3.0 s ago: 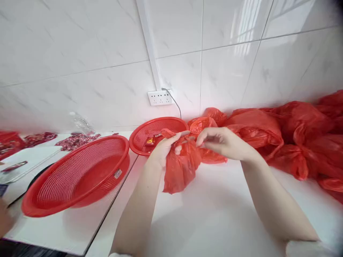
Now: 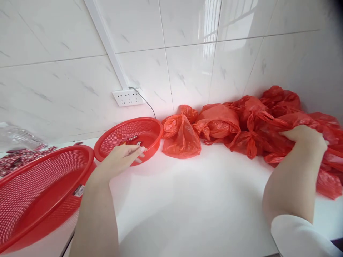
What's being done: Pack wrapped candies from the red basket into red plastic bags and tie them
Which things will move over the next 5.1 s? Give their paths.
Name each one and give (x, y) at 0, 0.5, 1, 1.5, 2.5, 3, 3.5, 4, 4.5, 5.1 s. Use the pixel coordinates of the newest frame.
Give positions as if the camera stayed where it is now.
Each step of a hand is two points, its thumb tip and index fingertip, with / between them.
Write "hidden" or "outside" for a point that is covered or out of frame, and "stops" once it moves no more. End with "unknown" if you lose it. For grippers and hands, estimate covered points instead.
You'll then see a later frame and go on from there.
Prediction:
red plastic bag: (314, 132) (266, 134) stops
red plastic bag: hidden hidden (173, 129) (148, 137) (150, 153) (159, 154) (169, 163) (154, 168) (164, 171) (164, 182)
left hand: (145, 148)/(146, 154) (148, 153)/(149, 159) (148, 155)/(150, 162) (146, 133)/(150, 132) (143, 138)/(142, 147) (170, 169)/(172, 176) (161, 182)/(160, 184) (137, 173)/(136, 171) (156, 168)/(157, 169) (155, 195)/(167, 173)
right hand: (270, 120)/(271, 119) (185, 127)/(189, 120) (173, 131)/(174, 131) (161, 138)/(159, 129) (168, 139)/(158, 140) (175, 143)/(170, 148) (192, 134)/(189, 135) (163, 159)/(172, 162) (178, 169)/(181, 170) (165, 165)/(162, 166)

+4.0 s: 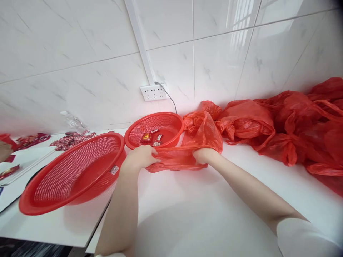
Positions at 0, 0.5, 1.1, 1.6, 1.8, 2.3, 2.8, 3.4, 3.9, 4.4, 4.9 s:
red plastic bag: (176, 158) (185, 162) (185, 173) (182, 174) (181, 177) (175, 174) (173, 175) (172, 174) (170, 167) stops
red perforated plastic basket: (154, 132) (154, 132) (154, 132) (154, 132) (154, 132) (154, 132) (154, 130) (156, 124) (146, 116) (143, 115) (134, 116)
red and gold square candy: (146, 136) (146, 136) (146, 136) (146, 136) (146, 136) (146, 136) (145, 133) (157, 143) (149, 138) (148, 137) (142, 137)
small white-labelled candy: hidden hidden hidden hidden hidden hidden (159, 132) hidden hidden hidden (170, 147)
dark red and white candy: hidden hidden hidden hidden hidden hidden (156, 142) (165, 148) (157, 143) (155, 145) (151, 144)
small red candy: hidden hidden hidden hidden hidden hidden hidden hidden hidden (172, 134) (164, 134)
left hand: (161, 160)/(159, 158) (177, 159)/(177, 160) (175, 183)/(188, 165) (173, 186)/(178, 162) (174, 166)/(175, 157) (165, 153)/(166, 154) (156, 151)/(158, 148) (162, 156)/(164, 151) (162, 155)/(162, 148) (160, 155)/(160, 147) (155, 153)/(155, 148)
right hand: (183, 151)/(192, 155) (197, 163)/(201, 164) (186, 157)/(183, 157) (201, 173)/(186, 157) (188, 155)/(185, 153) (180, 184)/(179, 154) (179, 183)/(179, 154) (175, 176)/(177, 158) (170, 144)/(169, 143) (170, 156)/(166, 147) (176, 145)/(173, 146)

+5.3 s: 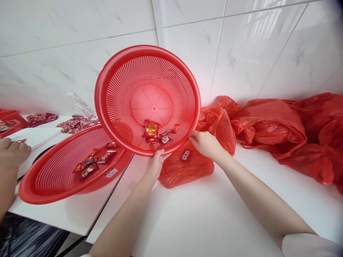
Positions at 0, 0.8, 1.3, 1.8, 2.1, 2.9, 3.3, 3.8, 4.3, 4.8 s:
red perforated plastic basket: (148, 101) (162, 105) (147, 100) (173, 100) (168, 99) (160, 100) (180, 100) (153, 97) (147, 98) (180, 102)
red and gold square candy: (151, 129) (159, 131) (149, 128) (165, 129) (161, 128) (159, 128) (169, 130) (154, 127) (151, 129) (170, 130)
dark red and white candy: (165, 139) (176, 144) (183, 157) (183, 157) (183, 157) (183, 157) (183, 157) (183, 157) (183, 157) hidden
small red candy: (175, 128) (175, 128) (175, 128) (190, 136) (190, 141) (191, 140) hidden hidden hidden hidden
red candy with white label: hidden hidden (168, 135) (181, 141) (176, 141) (173, 140) (183, 138) (187, 153) (183, 160) (183, 160)
dark red oblong candy: hidden hidden (155, 139) (167, 143) (164, 142) (162, 141) (175, 144) (167, 137) (166, 137) (182, 141)
left hand: (164, 148)/(163, 142) (168, 150)/(169, 143) (161, 147)/(159, 141) (172, 154)/(170, 143) (168, 152)/(166, 140) (165, 152)/(165, 140) (173, 156)/(172, 144) (163, 150)/(163, 140) (163, 150)/(160, 139) (174, 156)/(173, 144)
right hand: (192, 139)/(190, 141) (183, 148)/(180, 147) (190, 142)/(184, 141) (189, 140)/(186, 131) (190, 146)/(186, 138) (190, 140)/(191, 145) (185, 141)/(181, 141) (186, 150)/(185, 152) (196, 146)/(199, 149) (185, 145)/(183, 146)

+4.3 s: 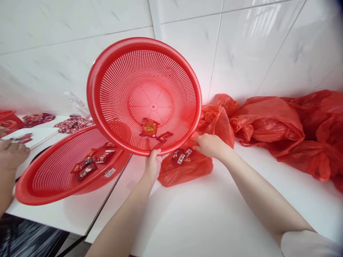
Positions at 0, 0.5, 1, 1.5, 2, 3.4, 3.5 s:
red perforated plastic basket: (145, 97) (179, 100) (143, 98) (191, 107) (180, 103) (170, 59) (180, 49)
red and gold square candy: (150, 128) (168, 129) (147, 127) (174, 135) (177, 149) (186, 150) (186, 150)
dark red oblong candy: (165, 136) (181, 140) (180, 151) hidden hidden hidden hidden
left hand: (162, 149)/(158, 138) (172, 155)/(171, 143) (159, 147)/(156, 135) (179, 159)/(178, 145) (173, 156)/(173, 143) (136, 141)/(139, 139) (136, 142)/(135, 141)
right hand: (195, 145)/(197, 147) (183, 144)/(182, 145) (190, 149)/(186, 142) (175, 149)/(173, 129) (176, 158)/(174, 150) (206, 113)/(203, 118) (211, 110)/(209, 115)

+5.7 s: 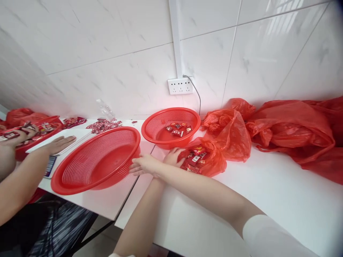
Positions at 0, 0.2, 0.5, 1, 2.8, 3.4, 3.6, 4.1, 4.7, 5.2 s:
red plastic bag: (202, 159) (201, 164) (199, 161) (235, 153) (231, 152) (223, 163) (223, 159) (217, 155) (217, 158) (223, 156)
right hand: (131, 161)/(130, 159) (166, 151)/(163, 149) (217, 144)/(218, 143) (267, 103)/(261, 105) (228, 116)/(232, 101) unknown

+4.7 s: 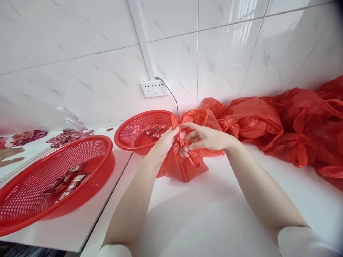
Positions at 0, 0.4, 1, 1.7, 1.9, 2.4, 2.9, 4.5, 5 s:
red plastic bag: (183, 160) (187, 157) (187, 157) (188, 156) (187, 156) (186, 152) (195, 151) (297, 165) (297, 165)
left hand: (181, 127)/(184, 133) (180, 124)/(184, 126) (177, 124)/(179, 135) (180, 125)/(181, 137) (178, 125)/(179, 135) (171, 124)/(170, 136) (170, 135)/(168, 142) (181, 147)/(184, 144) (180, 147)/(181, 145)
right hand: (190, 148)/(178, 128) (187, 143)/(181, 134) (194, 122)/(192, 121) (192, 124)/(191, 118) (194, 127)/(192, 118) (215, 100)/(212, 102) (221, 106)/(222, 110) (195, 134)/(192, 137) (194, 128)/(191, 127)

